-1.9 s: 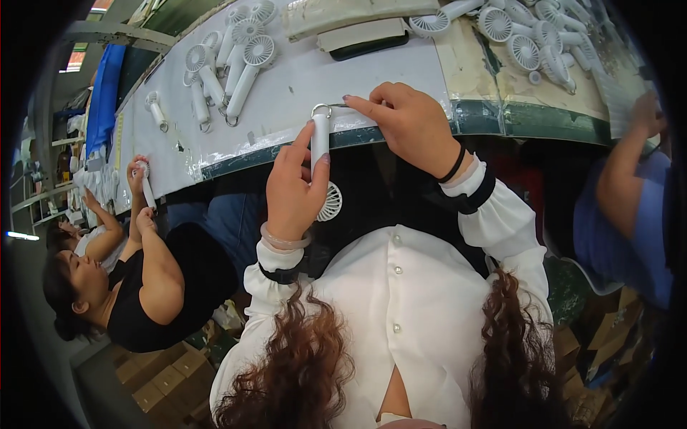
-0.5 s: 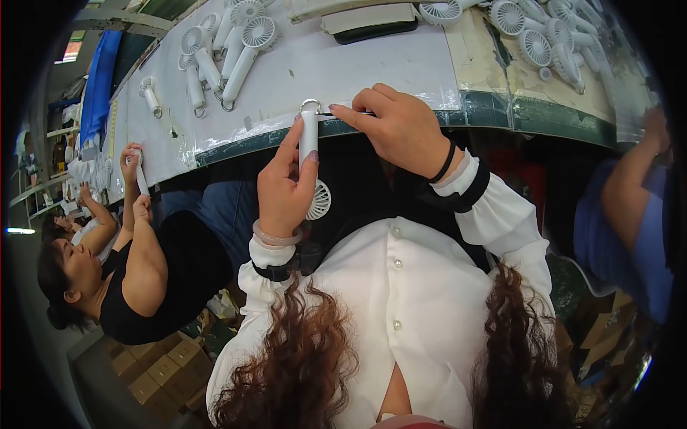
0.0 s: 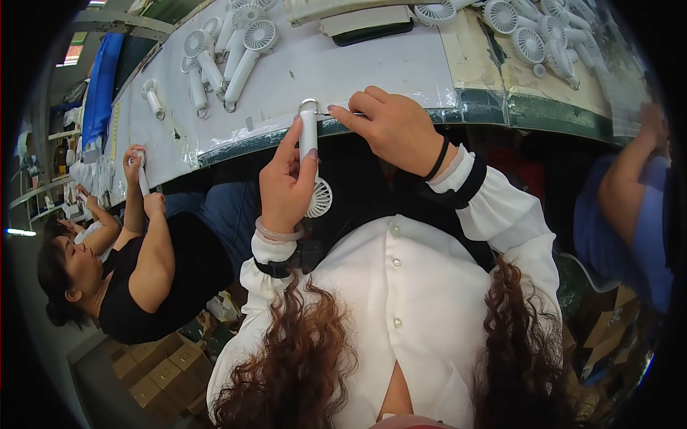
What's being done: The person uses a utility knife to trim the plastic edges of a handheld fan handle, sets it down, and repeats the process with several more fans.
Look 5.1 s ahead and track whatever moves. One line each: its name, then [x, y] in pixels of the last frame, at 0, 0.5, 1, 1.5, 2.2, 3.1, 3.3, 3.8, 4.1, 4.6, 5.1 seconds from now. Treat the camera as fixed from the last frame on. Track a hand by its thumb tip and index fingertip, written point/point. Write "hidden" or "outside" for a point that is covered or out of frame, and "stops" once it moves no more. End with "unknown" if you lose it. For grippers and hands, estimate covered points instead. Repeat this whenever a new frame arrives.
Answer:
white handheld fan with metal clip: [309, 156] [309, 156] [309, 156] [309, 157] [306, 157] [288, 103] [295, 80] [338, 56] [336, 67] [327, 80] [343, 38]
slim metal utility knife: [350, 115] [350, 107] [351, 118] [352, 118] [346, 116] [373, 77] [370, 69] [406, 36] stops
left hand: [312, 155]/[299, 120] [310, 159]/[297, 123] [311, 161]/[297, 124] [312, 162]/[299, 124] [306, 158]/[295, 122] [270, 111]/[311, 84] [299, 85]/[316, 69] [358, 68]/[338, 73] [361, 78]/[344, 83] [353, 83]/[347, 77] [364, 45]/[341, 51]
right hand: [364, 125]/[335, 111] [369, 116]/[338, 103] [368, 127]/[335, 113] [367, 128]/[335, 113] [361, 127]/[331, 111] [359, 90]/[347, 91] [358, 78]/[346, 78] [396, 44]/[387, 38] stops

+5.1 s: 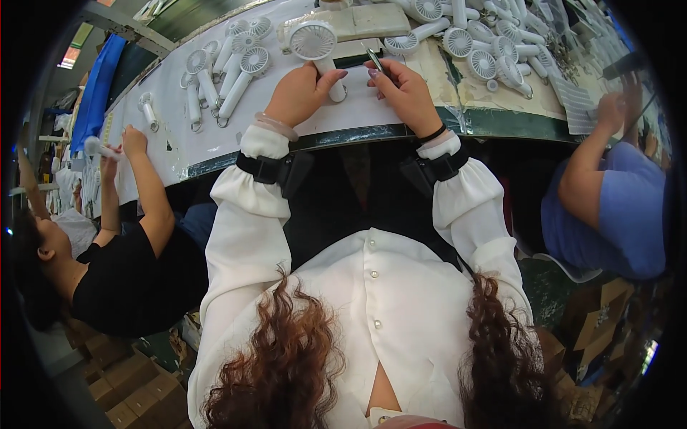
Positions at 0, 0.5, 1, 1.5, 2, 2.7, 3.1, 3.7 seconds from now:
white handheld fan with metal clip: [325, 66] [330, 77] [320, 86] [337, 143] [345, 146] [355, 148] [328, 161] [317, 167]
slim metal utility knife: [379, 66] [378, 66] [377, 64] [358, 89] [357, 91] [354, 96] [357, 95] [340, 128]
left hand: [342, 72]/[322, 79] [349, 85]/[334, 88] [338, 98]/[332, 81] [347, 152]/[346, 124] [333, 150]/[326, 137] [361, 150]/[339, 138] [335, 168]/[314, 144] [320, 164]/[309, 142]
right hand: [372, 75]/[364, 66] [373, 74]/[365, 66] [372, 76]/[364, 68] [354, 96]/[351, 90] [355, 99]/[352, 92] [352, 104]/[348, 98] [363, 105]/[354, 96] [363, 132]/[337, 120]

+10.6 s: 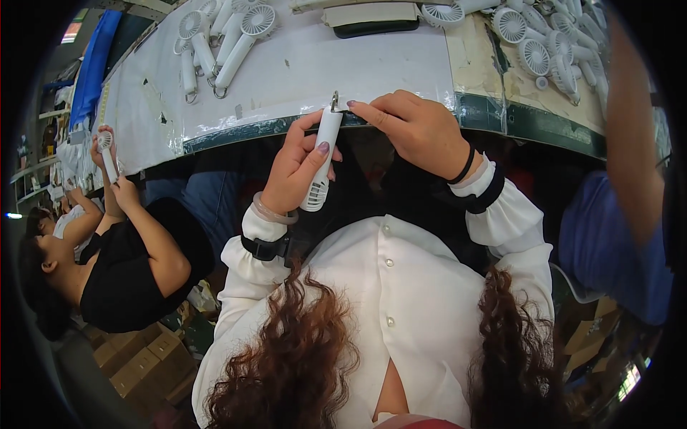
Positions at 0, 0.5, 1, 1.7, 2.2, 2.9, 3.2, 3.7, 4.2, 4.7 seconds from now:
white handheld fan with metal clip: [324, 149] [324, 148] [323, 149] [322, 149] [323, 149] [329, 157] [324, 155] [322, 95] [344, 44] [347, 43]
slim metal utility knife: [359, 110] [358, 110] [358, 111] [357, 112] [365, 101] [353, 82] [353, 91] [363, 56] [410, 31] [426, 31]

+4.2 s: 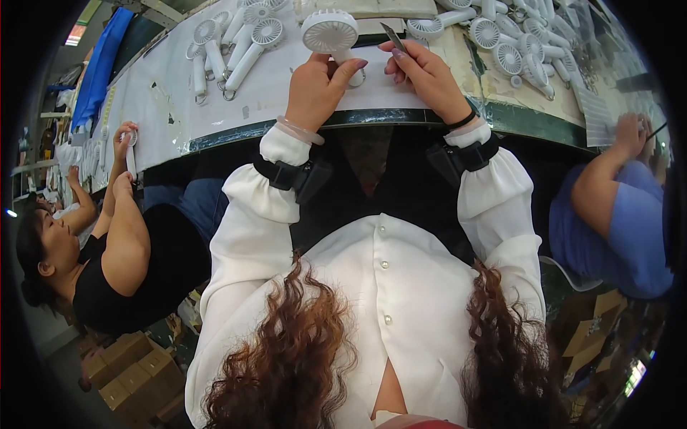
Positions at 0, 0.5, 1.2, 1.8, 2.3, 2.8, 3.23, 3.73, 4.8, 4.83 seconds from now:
white handheld fan with metal clip: [342, 56] [345, 54] [346, 62] [346, 57] [346, 63] [350, 98] [359, 131] [368, 124] [329, 121] [328, 121]
slim metal utility knife: [398, 44] [412, 43] hidden hidden [409, 46] [406, 46] [394, 59] [396, 58] [382, 83] [383, 85]
left hand: [362, 62]/[343, 62] [364, 62]/[346, 59] [363, 66]/[346, 65] [360, 63]/[346, 61] [363, 69]/[351, 71] [365, 103]/[358, 80] [375, 128]/[382, 103] [366, 117]/[370, 92] [348, 124]/[336, 92] [345, 123]/[334, 92]
right hand: [393, 55]/[378, 45] [410, 53]/[394, 43] unknown

